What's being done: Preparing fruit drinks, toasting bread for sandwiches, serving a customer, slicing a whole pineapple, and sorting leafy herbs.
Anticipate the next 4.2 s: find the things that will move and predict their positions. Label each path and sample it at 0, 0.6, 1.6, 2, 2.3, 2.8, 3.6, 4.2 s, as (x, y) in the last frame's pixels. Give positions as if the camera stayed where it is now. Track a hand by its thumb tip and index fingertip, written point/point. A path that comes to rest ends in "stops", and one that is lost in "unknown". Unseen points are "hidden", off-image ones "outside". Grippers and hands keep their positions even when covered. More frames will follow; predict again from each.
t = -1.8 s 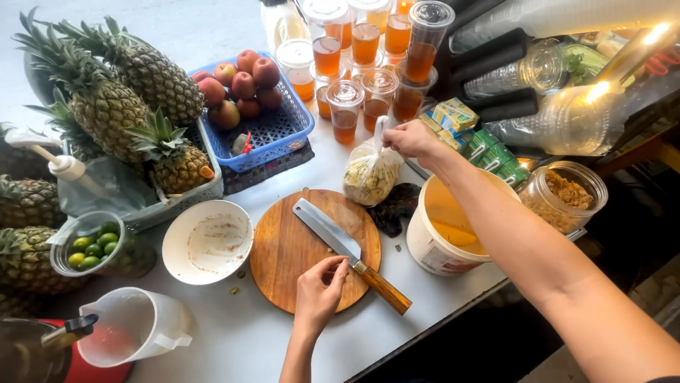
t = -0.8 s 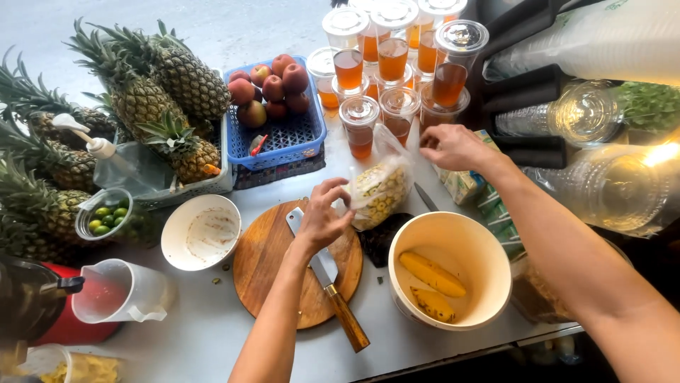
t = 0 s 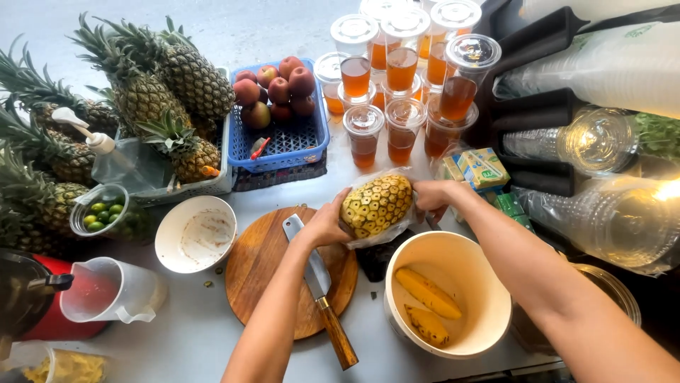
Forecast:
clear plastic bag: (382, 213) (373, 210) (382, 179) (377, 173) stops
peeled pineapple: (376, 205) (387, 199) (205, 248) (232, 258) (255, 270) (233, 277) (234, 275) (230, 266)
wooden-handled kitchen knife: (318, 287) (318, 287) (318, 287) (300, 291) (309, 293) (256, 286) (242, 294) (242, 295)
left hand: (352, 238)/(349, 186) (397, 228)/(375, 172) (215, 266)/(183, 237) (260, 282)/(201, 249) (275, 295)/(209, 259) (222, 268)/(216, 255) (221, 264)/(216, 261) (219, 256)/(212, 257)
right hand: (423, 222)/(414, 191) (414, 214)/(406, 192) (413, 156)/(412, 154) (299, 331)/(304, 290) (306, 332)/(313, 293) (263, 356)/(275, 319) (262, 354)/(275, 344) (274, 365)/(285, 360)

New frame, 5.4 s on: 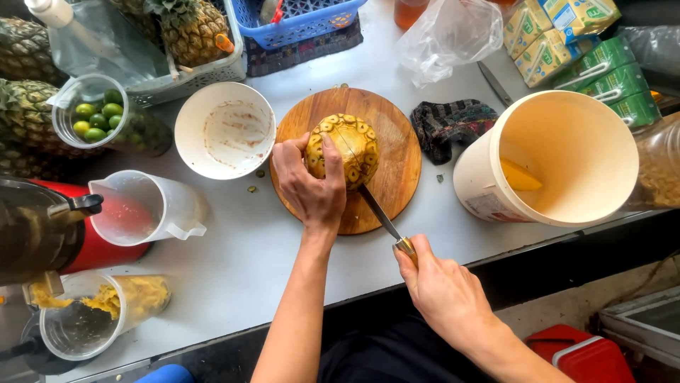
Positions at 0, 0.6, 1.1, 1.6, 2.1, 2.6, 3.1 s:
peeled pineapple half: hidden hidden (297, 170) (349, 176) (609, 140) (564, 154) (564, 154)
wooden-handled kitchen knife: (379, 213) (357, 206) (425, 135) (443, 140) (568, 119) stops
left hand: (325, 137)/(313, 140) (317, 133)/(296, 114) (296, 182)/(251, 150) (318, 227)/(285, 132) (563, 166)/(635, 130) (560, 123)/(570, 96) (370, 131)/(324, 90)
right hand: (402, 256)/(412, 258) (364, 223)/(377, 221) (427, 190)/(440, 167) (438, 200)/(443, 169) (540, 239)/(521, 216) (527, 233)/(501, 215) (508, 231)/(484, 214)

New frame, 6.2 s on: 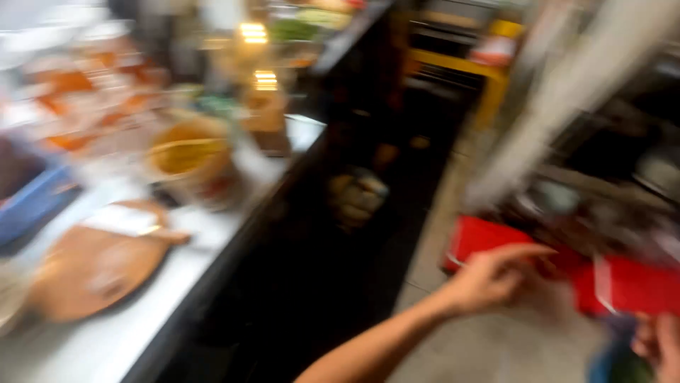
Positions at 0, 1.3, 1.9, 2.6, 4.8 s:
left hand: (513, 273)/(545, 250) outside outside outside unknown

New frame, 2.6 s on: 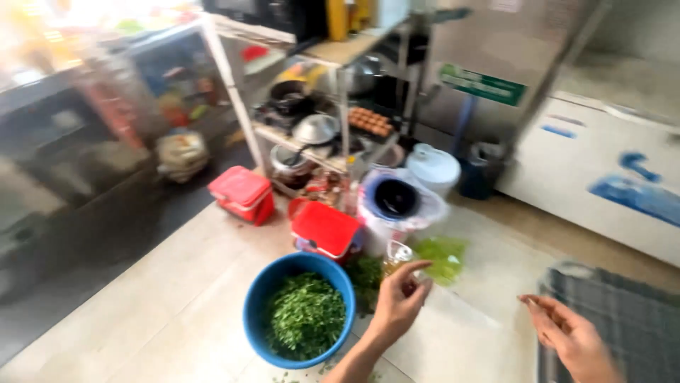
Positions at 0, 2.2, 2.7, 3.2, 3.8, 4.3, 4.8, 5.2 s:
leafy herb sprig: hidden hidden hidden (299, 326) (282, 290) (276, 288) (274, 292) (260, 291)
right hand: (537, 314)/(521, 304) (372, 254)/(372, 261) (325, 310)/(326, 310) (294, 323)/(294, 322) (293, 288)/(293, 291) (285, 271)/(285, 276) (279, 285)/(278, 289) (271, 279)/(278, 283)

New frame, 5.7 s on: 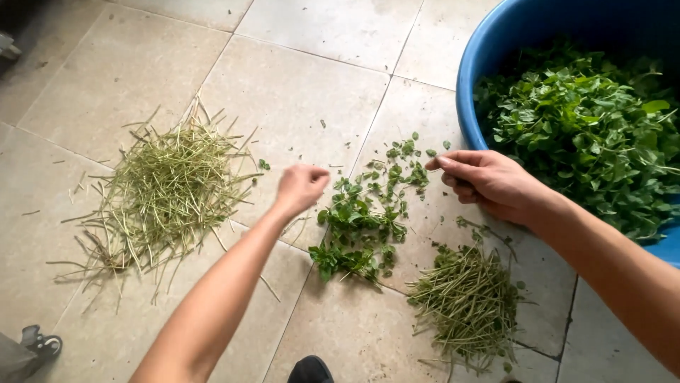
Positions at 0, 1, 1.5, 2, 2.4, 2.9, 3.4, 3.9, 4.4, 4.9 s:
leafy herb sprig: hidden (393, 186) (400, 203) (409, 195) (420, 197) (413, 181) (406, 186) (390, 165) (396, 161) (404, 142)
left hand: (327, 179)/(328, 175) (395, 178)/(398, 164) (402, 169)/(400, 161) (400, 148)/(394, 143) (411, 154)/(405, 149) (402, 137)/(394, 131) (398, 138)/(384, 134) (366, 120)/(358, 120) (349, 111)/(341, 115) (351, 104)/(343, 110)
right hand: (440, 160)/(433, 169) (400, 164)/(396, 160) (444, 151)/(435, 168) (492, 130)/(486, 124) (440, 164)/(430, 164) (414, 153)/(409, 166) (404, 156)/(400, 160) (436, 164)/(417, 148) (427, 182)/(418, 192) (437, 161)/(431, 170)

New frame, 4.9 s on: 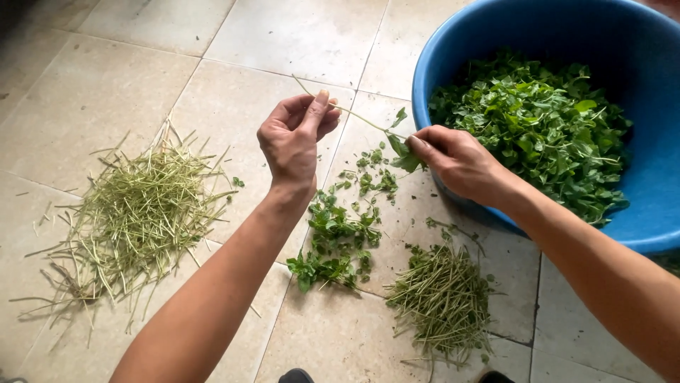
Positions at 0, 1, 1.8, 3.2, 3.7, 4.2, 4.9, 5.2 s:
leafy herb sprig: (377, 128) (349, 119) hidden hidden hidden hidden hidden hidden
leafy herb sprig: hidden hidden hidden (376, 177) (382, 173) (390, 171) (383, 177) (380, 157)
left hand: (324, 92)/(318, 98) (320, 102)/(317, 107) (288, 186)/(287, 179) (386, 165)/(384, 156) (378, 148)/(369, 145) (384, 139)/(373, 134) (378, 141)/(368, 134) (358, 129)/(345, 127)
right hand: (410, 145)/(405, 154) (368, 130)/(363, 129) (418, 108)/(411, 124) (384, 149)/(386, 149) (390, 158)/(382, 157) (388, 155)/(385, 157) (384, 156)/(379, 157) (403, 124)/(399, 137)

